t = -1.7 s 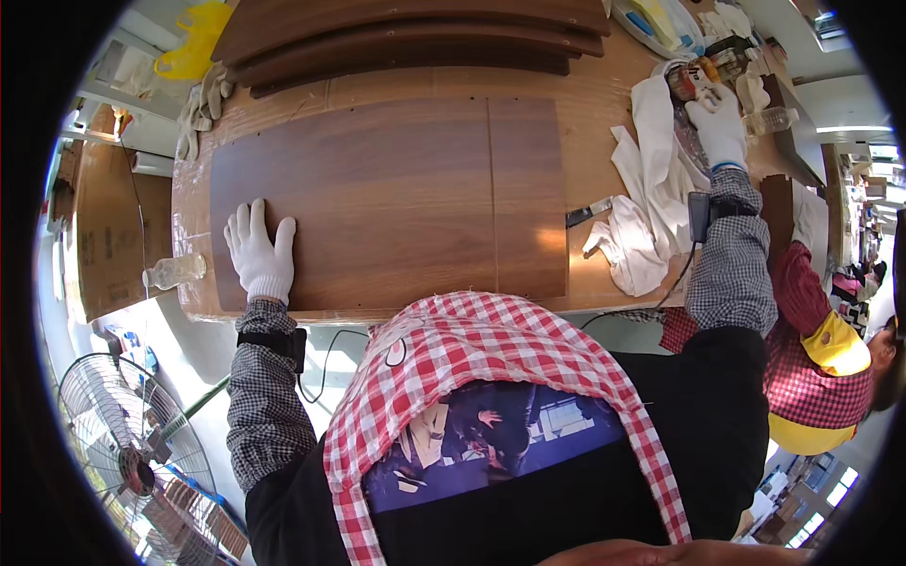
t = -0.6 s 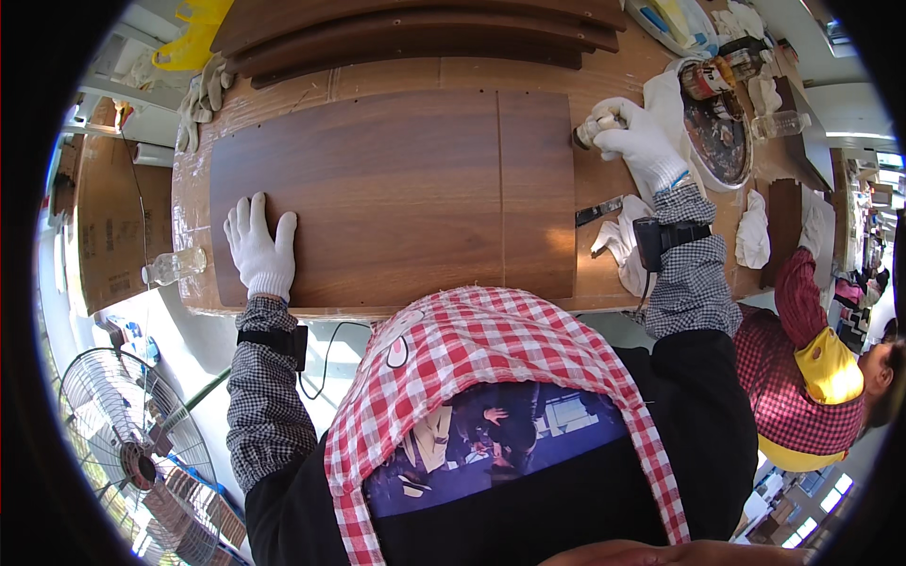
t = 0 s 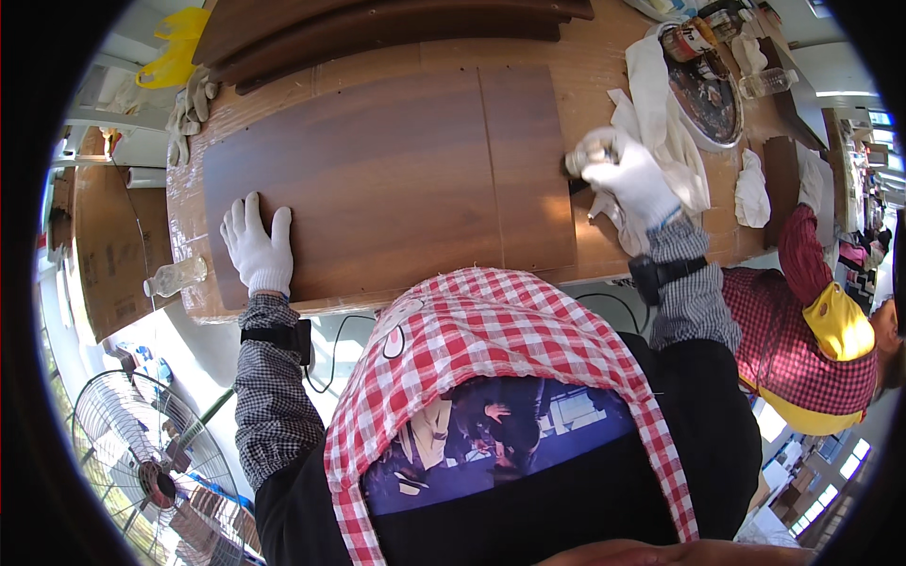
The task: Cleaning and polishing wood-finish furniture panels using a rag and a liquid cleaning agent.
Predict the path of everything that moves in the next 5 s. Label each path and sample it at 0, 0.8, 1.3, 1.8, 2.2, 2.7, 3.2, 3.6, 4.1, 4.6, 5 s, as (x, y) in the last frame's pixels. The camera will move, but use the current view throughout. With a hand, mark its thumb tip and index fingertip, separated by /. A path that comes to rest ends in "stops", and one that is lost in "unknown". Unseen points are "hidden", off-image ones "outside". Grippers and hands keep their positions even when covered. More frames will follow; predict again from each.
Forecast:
small cloth-wrapped applicator: (586, 158) (592, 264) (588, 270) (585, 266) (592, 268) (570, 270) (613, 256) (599, 193) (563, 40) (412, 51) (485, 47)
right hand: (582, 168)/(579, 144) (587, 272)/(592, 248) (584, 278)/(594, 252) (567, 273)/(584, 255) (573, 271)/(586, 260) (561, 273)/(576, 259) (594, 259)/(614, 243) (586, 199)/(599, 185) (553, 43)/(565, 29) (409, 72)/(412, 55) (483, 67)/(489, 57)

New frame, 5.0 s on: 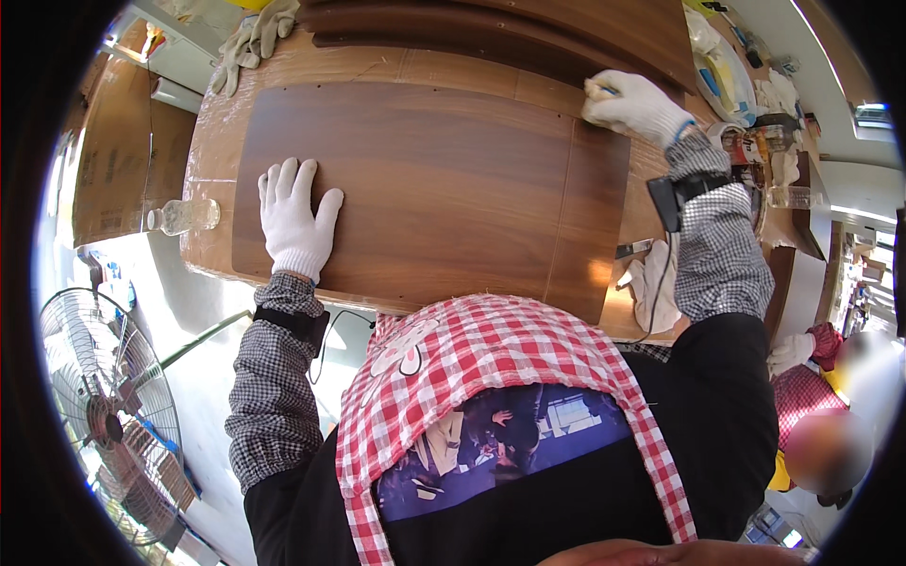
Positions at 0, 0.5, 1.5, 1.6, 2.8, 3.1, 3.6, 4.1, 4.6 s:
small cloth-wrapped applicator: (595, 92) (625, 106) (291, 67) (295, 67) (552, 80) (347, 49) (274, 60) (263, 110) (272, 77)
left hand: (332, 192)/(309, 165) (333, 190)/(309, 164) (335, 231)/(323, 195) (329, 232)/(316, 197) (293, 226)/(280, 201) (292, 230)/(278, 204) (293, 230)/(279, 209) (295, 229)/(277, 209) (300, 226)/(284, 207)
right hand: (590, 113)/(592, 101) (618, 117)/(616, 99) (277, 69)/(286, 54) (281, 69)/(291, 57) (545, 92)/(544, 79) (344, 65)/(348, 54) (268, 63)/(267, 60) (256, 107)/(260, 109) (263, 80)/(266, 82)

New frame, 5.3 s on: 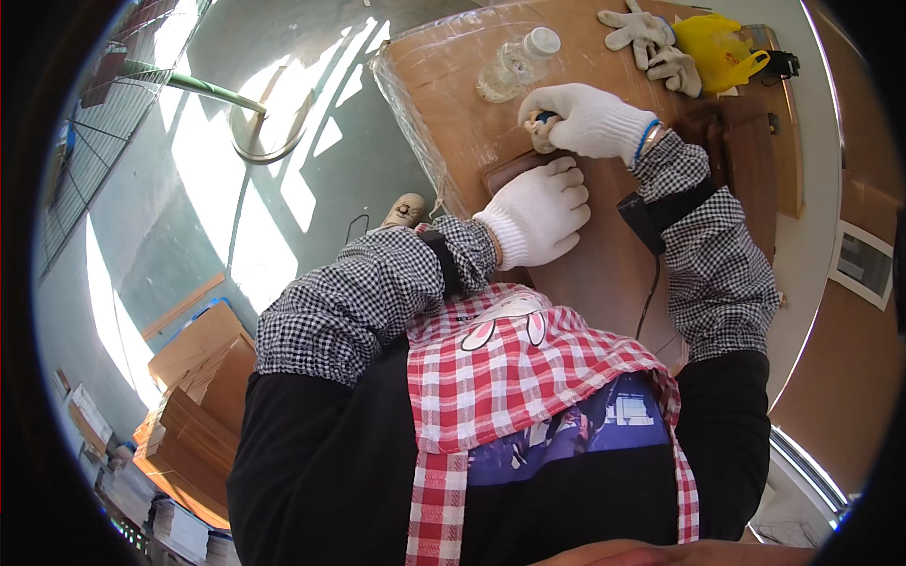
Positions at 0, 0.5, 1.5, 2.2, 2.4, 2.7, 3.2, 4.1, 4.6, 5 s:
small cloth-wrapped applicator: (542, 132) (598, 112) (488, 203) (502, 202) (546, 318) (584, 408) (547, 358) (592, 426) (589, 427) (604, 405)
left hand: (574, 233)/(573, 214) (575, 235)/(570, 220) (418, 270)/(417, 266) (381, 269)/(381, 263) (391, 244)/(394, 233) (496, 170)/(502, 149) (556, 252)/(578, 234) (555, 252)/(578, 239) (549, 240)/(574, 227) (547, 170)/(550, 130)
right hand: (544, 127)/(530, 125) (590, 107)/(582, 105) (504, 200)/(489, 193) (516, 204)/(506, 194) (554, 316)/(549, 307) (586, 412)/(590, 399) (532, 357)/(555, 358) (596, 414)/(595, 419) (588, 420)/(592, 425) (601, 404)/(611, 400)

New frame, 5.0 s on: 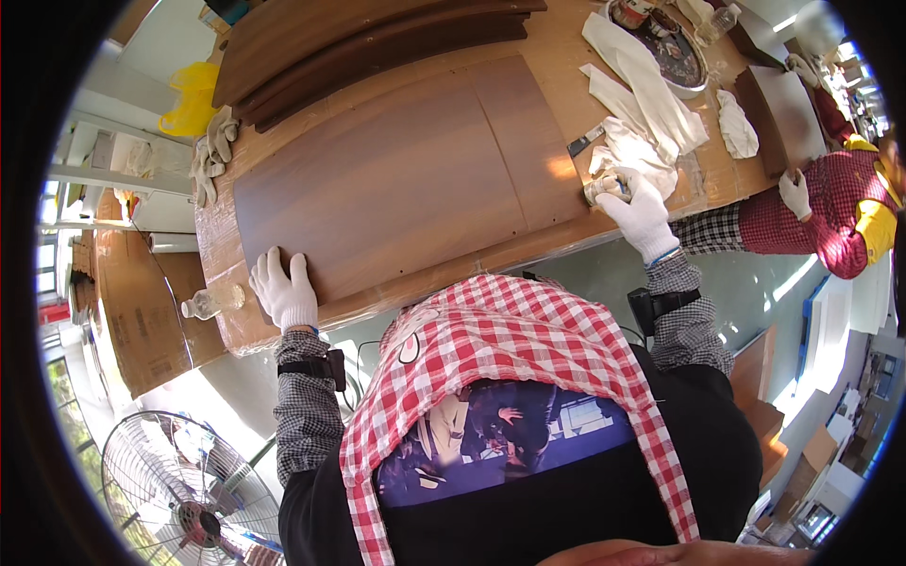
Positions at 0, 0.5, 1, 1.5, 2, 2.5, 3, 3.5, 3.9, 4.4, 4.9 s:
brown wood-finish panel: (408, 181) (408, 181) (415, 173) (407, 176) (410, 170) (395, 173) (380, 110) (429, 171) (429, 183) (415, 192) (411, 180)
small cloth-wrapped applicator: (606, 188) (535, 43) (574, 62) (557, 43) (577, 73) (592, 81) (610, 89) (628, 98) (603, 93) (579, 93) (591, 108)
left hand: (297, 257)/(274, 249) (276, 255)/(248, 266) (287, 240)/(256, 257) (281, 234)/(269, 248) (273, 225)/(266, 245) (226, 231)/(245, 240) (175, 246)/(182, 223) (252, 322)/(264, 292) (307, 322)/(285, 318) (315, 333)/(298, 349) (291, 296)/(262, 303)
right hand: (599, 194)/(606, 174) (527, 47)/(541, 37) (593, 50)/(578, 57) (582, 35)/(556, 40) (599, 69)/(584, 68) (615, 78)/(594, 78) (675, 33)/(659, 30) (652, 94)/(625, 97) (625, 87)/(602, 85) (602, 83)/(581, 82) (612, 100)/(596, 106)

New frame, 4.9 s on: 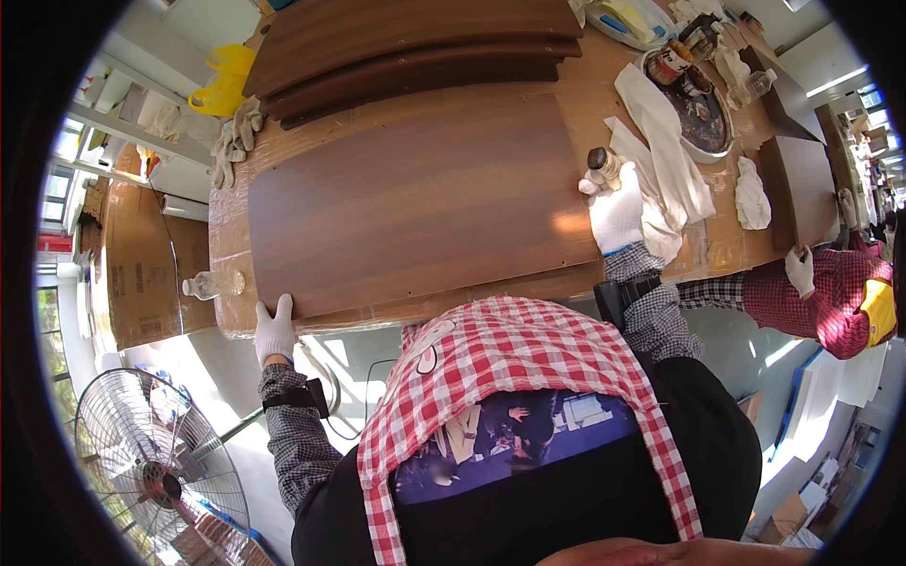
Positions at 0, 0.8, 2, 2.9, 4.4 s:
small cloth-wrapped applicator: (604, 164) (554, 199) (700, 74) (722, 81) (564, 90)
left hand: (286, 295)/(259, 295) (476, 214)/(460, 172) (466, 231)/(452, 189) (463, 228)/(449, 185) (456, 237)/(442, 196)
right hand: (628, 158)/(610, 163) (581, 179)/(560, 183) (697, 78)/(707, 74) (731, 72)/(723, 76) (553, 92)/(567, 78)

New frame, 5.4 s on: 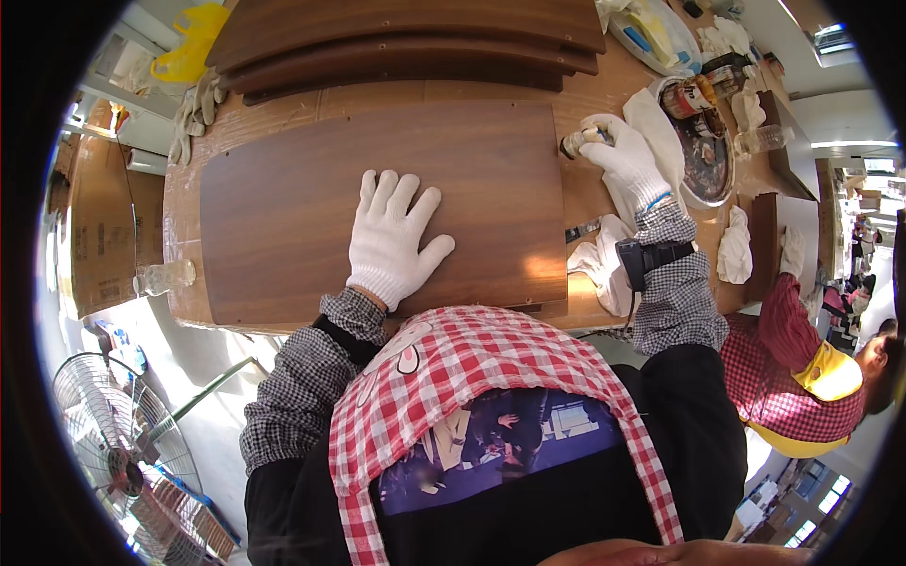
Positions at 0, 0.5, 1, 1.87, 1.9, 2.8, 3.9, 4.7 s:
small cloth-wrapped applicator: (582, 140) (578, 147) (579, 119) (584, 204) (586, 213) (597, 284) (595, 282) (517, 298)
left hand: (443, 239)/(430, 196) (445, 239)/(433, 196) (450, 233)/(439, 192) (442, 214)/(433, 176) (442, 214)/(433, 175) (446, 208)/(436, 169) (446, 209)/(436, 172) (316, 273)/(299, 242)
right hand: (582, 144)/(586, 128) (578, 154)/(583, 136) (576, 122)/(583, 109) (578, 213)/(582, 195) (578, 222)/(581, 204) (588, 289)/(605, 272) (583, 284)/(601, 276) (499, 299)/(509, 296)

